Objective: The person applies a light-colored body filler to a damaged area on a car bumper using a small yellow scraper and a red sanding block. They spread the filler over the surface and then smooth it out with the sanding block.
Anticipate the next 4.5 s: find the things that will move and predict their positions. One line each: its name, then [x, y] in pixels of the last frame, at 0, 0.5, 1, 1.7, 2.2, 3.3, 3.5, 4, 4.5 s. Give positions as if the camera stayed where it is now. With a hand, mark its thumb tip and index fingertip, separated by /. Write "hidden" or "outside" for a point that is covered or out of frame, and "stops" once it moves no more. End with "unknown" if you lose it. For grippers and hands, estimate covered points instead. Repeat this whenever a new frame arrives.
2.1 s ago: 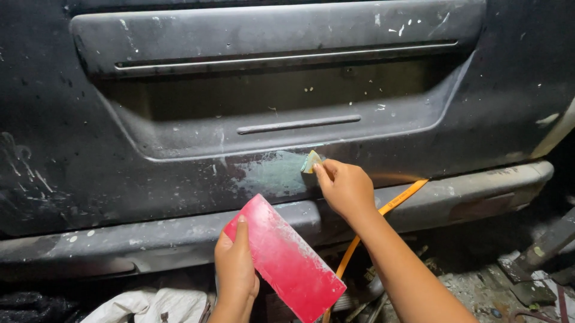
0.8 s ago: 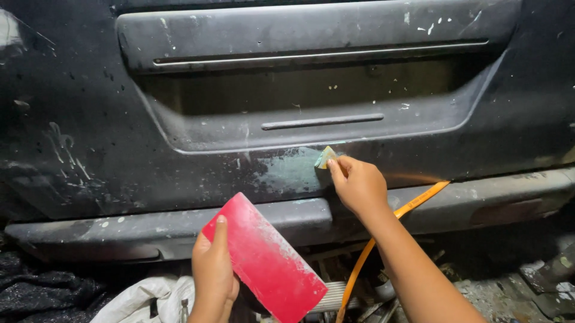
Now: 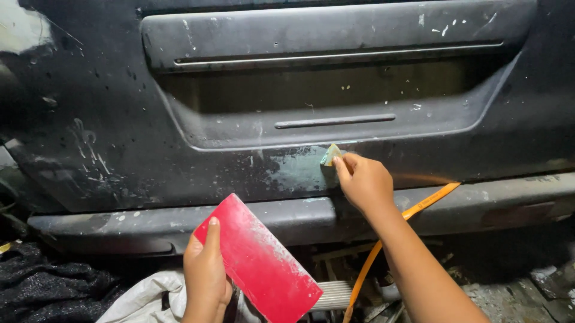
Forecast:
red rectangular sanding block: [258, 259] [262, 260] [262, 262] [264, 258] [323, 267] [324, 260] [323, 260] [319, 264] [308, 261]
small yellow scraper: [332, 156] [326, 155] [322, 153] [293, 195] [344, 203] [347, 231] [342, 236] [335, 245] [349, 244]
left hand: [212, 220]/[221, 221] [217, 221]/[227, 222] [219, 222]/[228, 223] [223, 218]/[232, 216] [283, 221]/[292, 225] [288, 221]/[296, 223] [283, 220]/[292, 220] [274, 220]/[286, 221] [258, 217]/[270, 217]
right hand: [338, 160]/[347, 181] [333, 158]/[344, 179] [328, 158]/[337, 177] [301, 198]/[302, 214] [364, 213]/[346, 207] [362, 233]/[343, 228] [354, 239]/[337, 237] [354, 244]/[336, 238] [363, 241]/[361, 247]

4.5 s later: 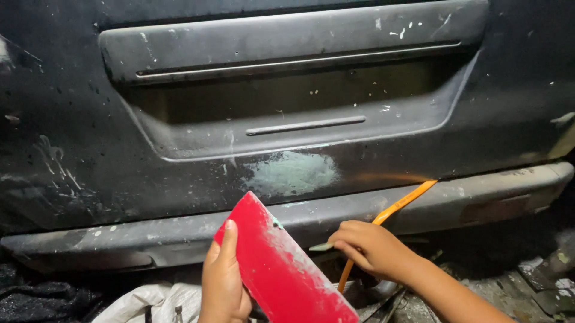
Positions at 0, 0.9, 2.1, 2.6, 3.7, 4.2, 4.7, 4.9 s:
red rectangular sanding block: [281, 266] [297, 246] [297, 256] [296, 259] [295, 267] [282, 253] [260, 257] [297, 256]
small yellow scraper: [323, 247] [353, 244] [344, 252] [349, 244] [335, 263] [334, 250] [393, 203] [340, 245]
left hand: [229, 223]/[243, 223] [297, 252]/[302, 251] [290, 255]/[290, 255] [290, 263]/[294, 255] [286, 263]/[290, 257] [285, 265]/[286, 265] [273, 255]/[274, 249] [292, 266]/[297, 270]
right hand: [336, 242]/[336, 248] [364, 247]/[379, 263] [358, 260]/[359, 276] [360, 250]/[365, 266] [356, 259]/[354, 259] [348, 260]/[361, 266] [394, 232]/[379, 238] [362, 254]/[358, 258]

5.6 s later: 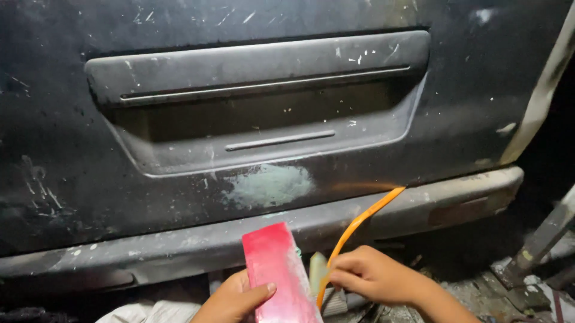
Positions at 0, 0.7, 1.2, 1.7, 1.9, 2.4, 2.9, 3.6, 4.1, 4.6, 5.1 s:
red rectangular sanding block: [280, 280] [269, 263] [271, 251] [291, 261] [307, 279] [231, 255] [205, 254] [274, 261] [260, 250] [264, 268] [257, 269]
small yellow scraper: [319, 273] [342, 258] [308, 245] [313, 237] [332, 213] [314, 150] [327, 191] [304, 238] [304, 237] [305, 240] [300, 245]
left hand: [273, 283]/[283, 277] [260, 278]/[272, 266] [281, 275]/[280, 282] [297, 285]/[292, 286] [301, 301]/[300, 292] [237, 257]/[236, 263] [217, 260]/[215, 272] [270, 271]/[269, 274] [249, 255]/[263, 246] [262, 271]/[262, 272] [259, 280]/[259, 279]
right hand: [336, 264]/[335, 277] [344, 258]/[360, 265] [318, 252]/[327, 274] [320, 242]/[330, 267] [336, 225]/[334, 245] [330, 191]/[304, 176] [335, 217]/[334, 207] [318, 235]/[320, 255] [319, 242]/[322, 248] [321, 246]/[319, 263] [316, 244]/[316, 269]

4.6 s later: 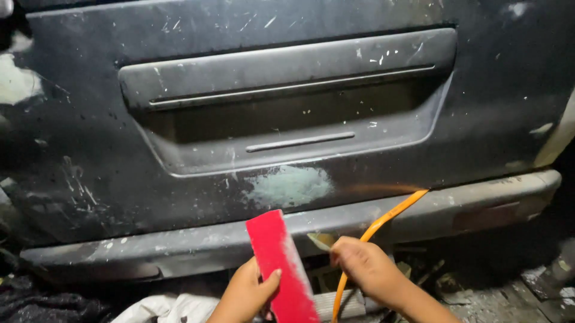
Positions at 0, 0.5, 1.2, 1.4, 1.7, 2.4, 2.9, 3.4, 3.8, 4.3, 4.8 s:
red rectangular sanding block: [281, 269] [274, 270] [278, 290] [262, 279] outside [289, 306] stops
small yellow scraper: [323, 242] [317, 248] [307, 276] [322, 257] [328, 274] [325, 280] [333, 289] [335, 297] [341, 296] [355, 305] [350, 314]
left hand: [279, 272]/[279, 273] [276, 281]/[276, 280] [275, 282]/[276, 282] [261, 281]/[259, 282] outside [283, 293]/[271, 283] [286, 300]/[274, 289] [291, 303]/[270, 282] [232, 313]/outside outside outside
right hand: [338, 249]/[336, 267] [333, 247]/[333, 272] [319, 278]/[324, 280] [333, 265]/[342, 273] [340, 276]/[346, 289] [337, 279]/[343, 295] [347, 287]/[358, 304] [346, 292]/[359, 309] [355, 298]/[368, 314] [365, 305]/[384, 316] [359, 314]/outside

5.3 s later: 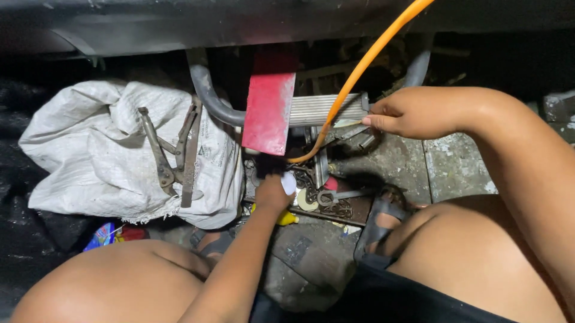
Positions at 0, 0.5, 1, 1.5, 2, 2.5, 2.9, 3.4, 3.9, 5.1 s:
small yellow scraper: [350, 123] [371, 60] [323, 48] [311, 33] [333, 37] outside [393, 39] [389, 97] [391, 111] [410, 52]
small red can of filler: [287, 189] [319, 218] [294, 108] [285, 93] [295, 93] [276, 87] [302, 115] [301, 123] [300, 134] [280, 101]
round white can lid: [287, 184] [318, 207] [293, 97] [284, 81] [296, 77] [268, 47] [303, 74] [302, 91] [303, 102] [400, 108]
left hand: [295, 196]/[279, 181] [320, 242]/[312, 190] [326, 128]/[288, 71] [318, 94]/[293, 51] [333, 107]/[283, 41] [283, 67]/[284, 47] [329, 120]/[322, 80] [332, 142]/[323, 100] [328, 155]/[326, 100] [313, 115]/[266, 76]
right hand: [363, 124]/[378, 138] [368, 100]/[374, 103] [306, 149]/[312, 92] [289, 126]/[299, 76] [302, 127]/[311, 81] [344, 59]/[352, 38] [335, 84]/[381, 75] [331, 103]/[346, 108] [330, 116]/[344, 113] [398, 84]/[425, 86]

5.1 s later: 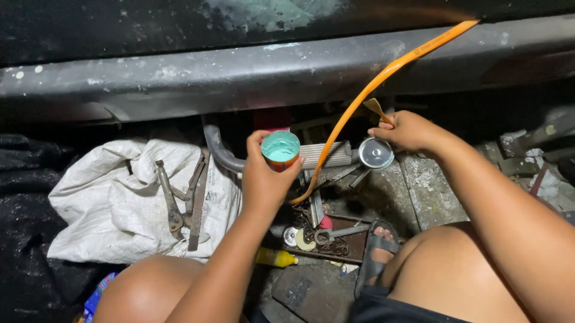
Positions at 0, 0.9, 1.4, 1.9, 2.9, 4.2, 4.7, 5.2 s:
small yellow scraper: [377, 110] [352, 119] [352, 119] [370, 126] [301, 142] [286, 145] [327, 95] [364, 78]
small red can of filler: [280, 152] [302, 151] [300, 149] [292, 138] [288, 145] [278, 145] [288, 146] [305, 141]
round white can lid: [376, 153] [340, 148] [340, 148] [343, 144] stops
left hand: [306, 162]/[269, 133] [313, 165]/[293, 133] [316, 163]/[289, 135] [310, 153]/[277, 120] [304, 156]/[271, 130] [295, 160]/[258, 137] [305, 159]/[273, 134] [317, 156]/[292, 128]
right hand: [372, 134]/[392, 135] [346, 130]/[350, 138] [347, 132]/[354, 142] [379, 130]/[380, 137] [318, 155]/[323, 153] [311, 154]/[300, 155] [350, 113]/[341, 117] [384, 98]/[381, 104]

